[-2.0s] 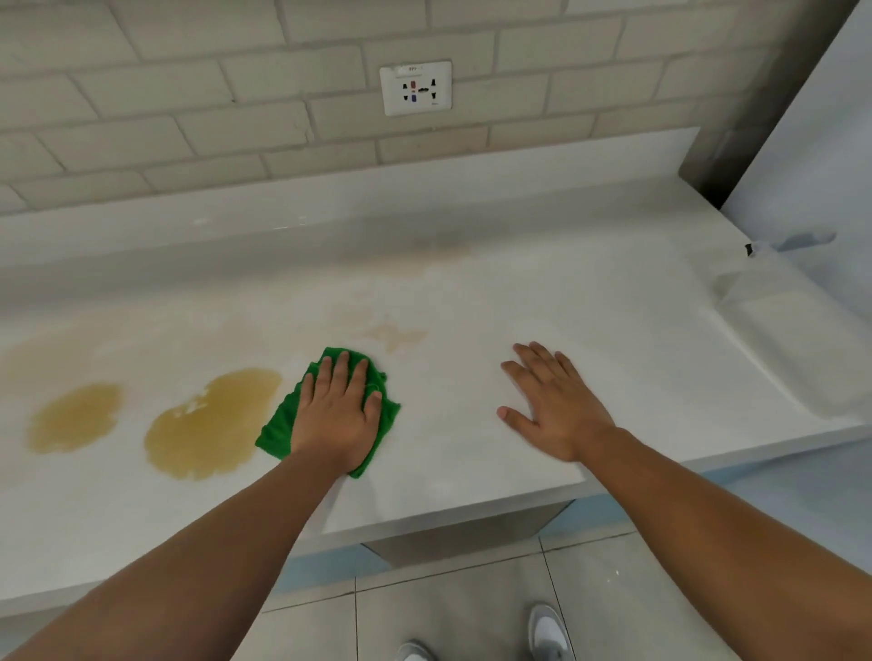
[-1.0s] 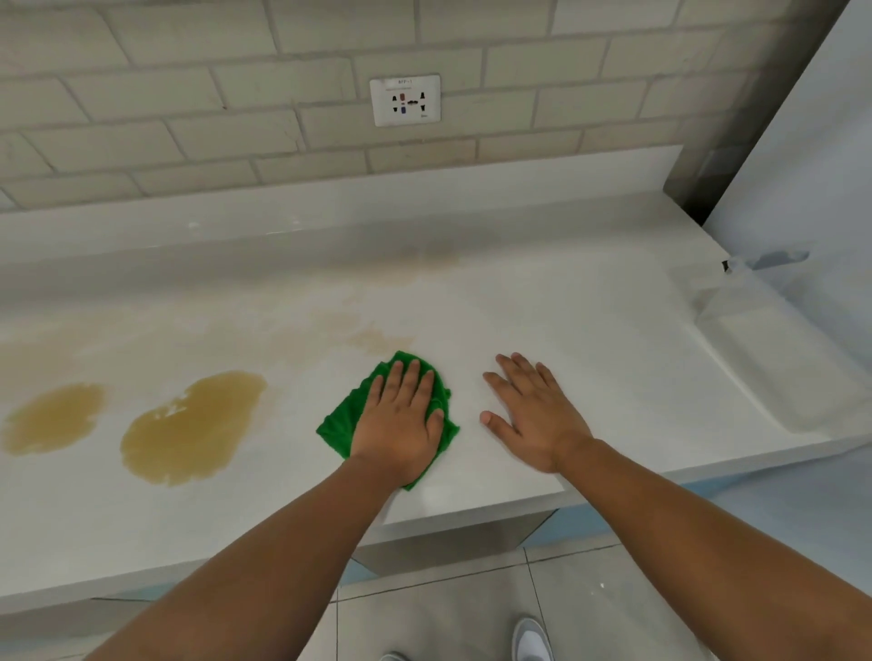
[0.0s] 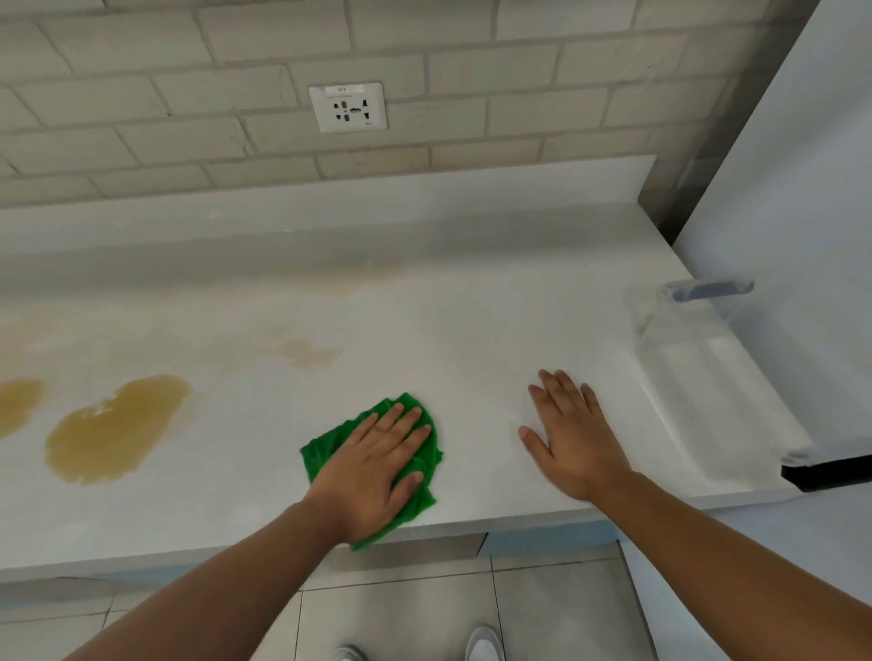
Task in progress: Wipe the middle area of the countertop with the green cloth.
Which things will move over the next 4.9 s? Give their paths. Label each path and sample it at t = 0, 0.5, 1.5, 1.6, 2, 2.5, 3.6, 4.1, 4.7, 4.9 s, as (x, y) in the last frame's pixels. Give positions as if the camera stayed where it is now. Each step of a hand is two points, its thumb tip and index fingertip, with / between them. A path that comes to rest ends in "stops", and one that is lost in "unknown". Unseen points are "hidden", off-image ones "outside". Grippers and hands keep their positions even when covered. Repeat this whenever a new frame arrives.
green cloth: (375, 466) (392, 436) (262, 428) (230, 413) (297, 401) (296, 356) (276, 381) (311, 366) (339, 343) (316, 350)
left hand: (419, 471)/(424, 423) (437, 430)/(433, 389) (302, 422)/(307, 384) (273, 405)/(280, 369) (337, 392)/(336, 354) (334, 340)/(330, 313) (314, 382)/(327, 348) (347, 363)/(354, 332) (377, 335)/(378, 308) (351, 344)/(358, 318)
right hand: (527, 425)/(535, 384) (472, 372)/(479, 351) (383, 359)/(399, 333) (382, 361)/(399, 333) (381, 361)/(399, 331) (382, 362)/(399, 330) (381, 358)/(399, 330) (380, 358)/(400, 329) (383, 344)/(406, 319) (397, 321)/(414, 311)

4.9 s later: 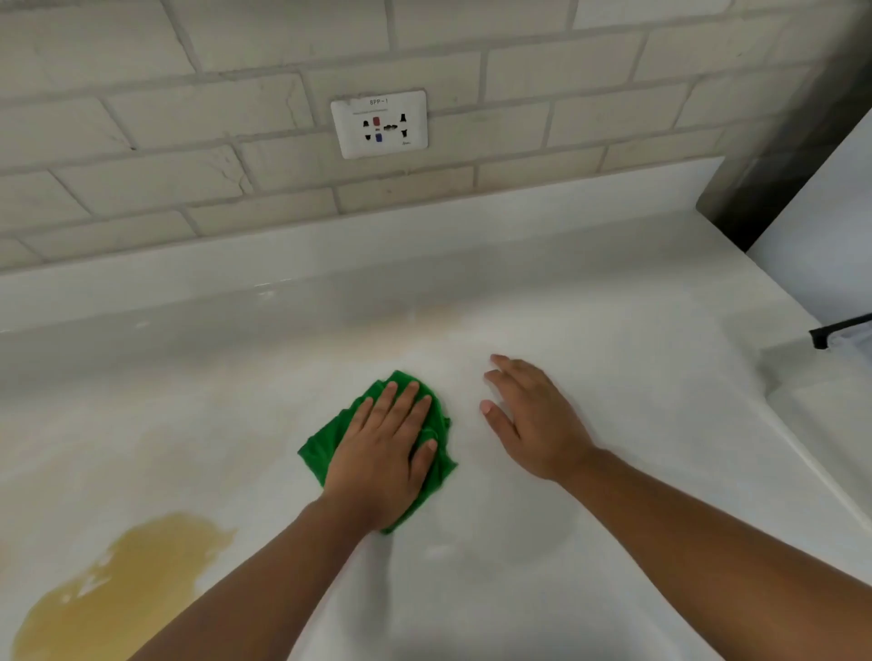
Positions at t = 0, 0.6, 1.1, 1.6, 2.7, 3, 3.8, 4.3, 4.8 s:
green cloth: (380, 448) (402, 402) (411, 328) (379, 321) (447, 338) (387, 332) (433, 392) (256, 410) (307, 388)
left hand: (428, 438)/(422, 394) (447, 393)/(439, 356) (453, 311)/(439, 286) (421, 302)/(404, 281) (491, 336)/(485, 304) (429, 322)/(420, 298) (478, 394)/(480, 354) (298, 382)/(282, 356) (351, 374)/(347, 340)
right hand: (485, 400)/(491, 376) (501, 350)/(510, 320) (499, 350)/(511, 315) (498, 349)/(512, 312) (496, 349)/(518, 308) (494, 350)/(521, 305) (496, 351)/(511, 314) (383, 376)/(402, 328) (378, 374)/(399, 326)

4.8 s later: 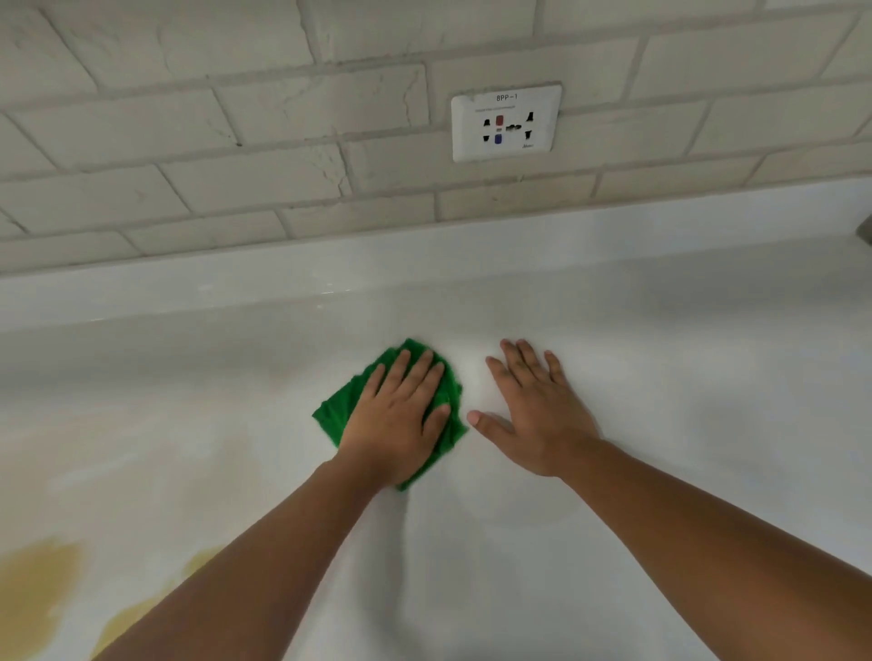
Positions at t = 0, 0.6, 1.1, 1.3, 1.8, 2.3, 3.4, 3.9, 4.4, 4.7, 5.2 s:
green cloth: (391, 413) (391, 351) (365, 341) (420, 328) (358, 354) (373, 434) (355, 408) (391, 464) (317, 499) (254, 465) (260, 614)
left hand: (441, 403)/(435, 362) (437, 335)/(425, 305) (407, 319)/(388, 294) (464, 308)/(445, 282) (402, 339)/(393, 310) (421, 402)/(395, 367) (398, 379)/(372, 353) (440, 439)/(418, 397) (370, 480)/(354, 436) (269, 454)/(256, 422) (317, 604)/(316, 534)
right hand: (474, 408)/(493, 351) (474, 404)/(498, 347) (474, 405)/(506, 343) (474, 405)/(507, 342) (472, 407)/(504, 343) (470, 407)/(499, 344) (475, 409)/(504, 345) (482, 412)/(505, 352) (443, 543)/(459, 462) (422, 538)/(451, 465) (415, 604)/(451, 502)

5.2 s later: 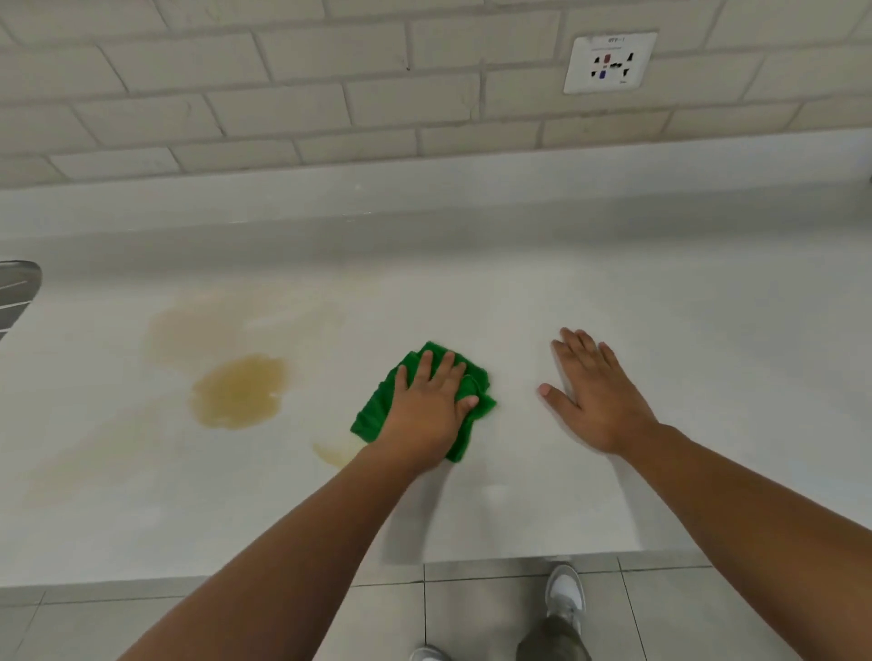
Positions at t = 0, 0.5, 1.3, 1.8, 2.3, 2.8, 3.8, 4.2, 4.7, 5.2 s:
green cloth: (424, 402) (385, 398) (409, 365) (483, 332) (436, 400) (467, 400) (594, 496) (572, 480) (360, 537) (345, 486)
left hand: (470, 390)/(458, 357) (431, 388)/(410, 351) (453, 351)/(426, 323) (527, 321)/(502, 292) (482, 385)/(451, 354) (510, 384)/(478, 352) (652, 479)/(603, 429) (626, 466)/(585, 418) (404, 519)/(365, 473) (406, 465)/(371, 420)
right hand: (546, 384)/(558, 338) (548, 380)/(560, 339) (545, 380)/(559, 336) (553, 374)/(560, 335) (554, 373)/(559, 336) (559, 387)/(551, 347) (724, 458)/(704, 410) (727, 459)/(701, 402) (534, 476)/(525, 413) (495, 474)/(499, 413)

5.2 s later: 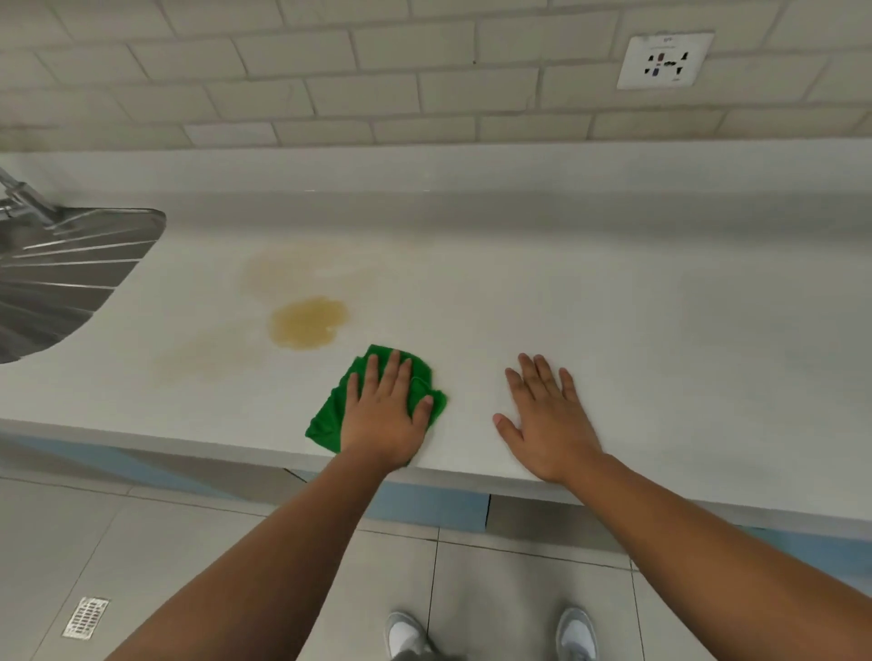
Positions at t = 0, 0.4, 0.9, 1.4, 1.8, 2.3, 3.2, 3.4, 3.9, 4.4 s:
green cloth: (376, 402) (308, 407) (396, 427) (393, 368) (379, 417) (428, 400) (399, 312) (416, 274) (408, 282) (476, 265)
left hand: (426, 393)/(404, 356) (349, 401)/(352, 365) (437, 435)/(444, 392) (438, 363)/(424, 328) (420, 428)/(431, 386) (472, 410)/(474, 368) (437, 306)/(430, 282) (453, 260)/(437, 242) (443, 276)/(433, 259) (510, 262)/(505, 240)
right hand: (499, 412)/(512, 366) (497, 412)/(511, 365) (496, 413)/(511, 366) (498, 410)/(512, 363) (498, 411)/(512, 364) (496, 411)/(517, 362) (523, 296)/(532, 278) (523, 272)/(532, 255) (531, 251)/(539, 242) (529, 248)/(538, 237)

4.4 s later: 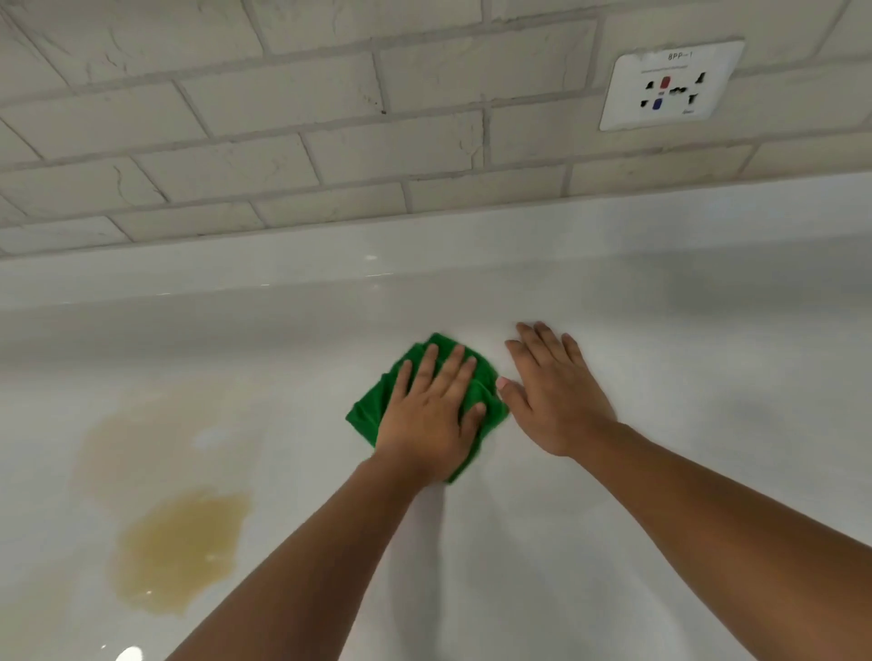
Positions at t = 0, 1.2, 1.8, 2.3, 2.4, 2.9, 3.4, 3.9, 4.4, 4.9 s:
green cloth: (429, 405) (317, 335) (302, 340) (351, 282) (402, 286) (300, 315) (358, 325) (339, 335) (286, 369) (320, 368)
left hand: (478, 401)/(468, 356) (354, 307)/(329, 287) (333, 318)/(326, 295) (334, 250)/(318, 265) (398, 250)/(367, 257) (320, 290)/(285, 276) (397, 324)/(392, 287) (379, 318)/(356, 290) (332, 350)/(313, 321) (364, 363)/(354, 325)
right hand: (504, 375)/(513, 342) (487, 375)/(516, 323) (454, 352)/(480, 313) (438, 349)/(461, 311) (440, 348)/(462, 308) (443, 353)/(463, 312) (441, 354)/(462, 312) (441, 351)/(462, 312) (443, 353)/(462, 311) (449, 340)/(465, 305)

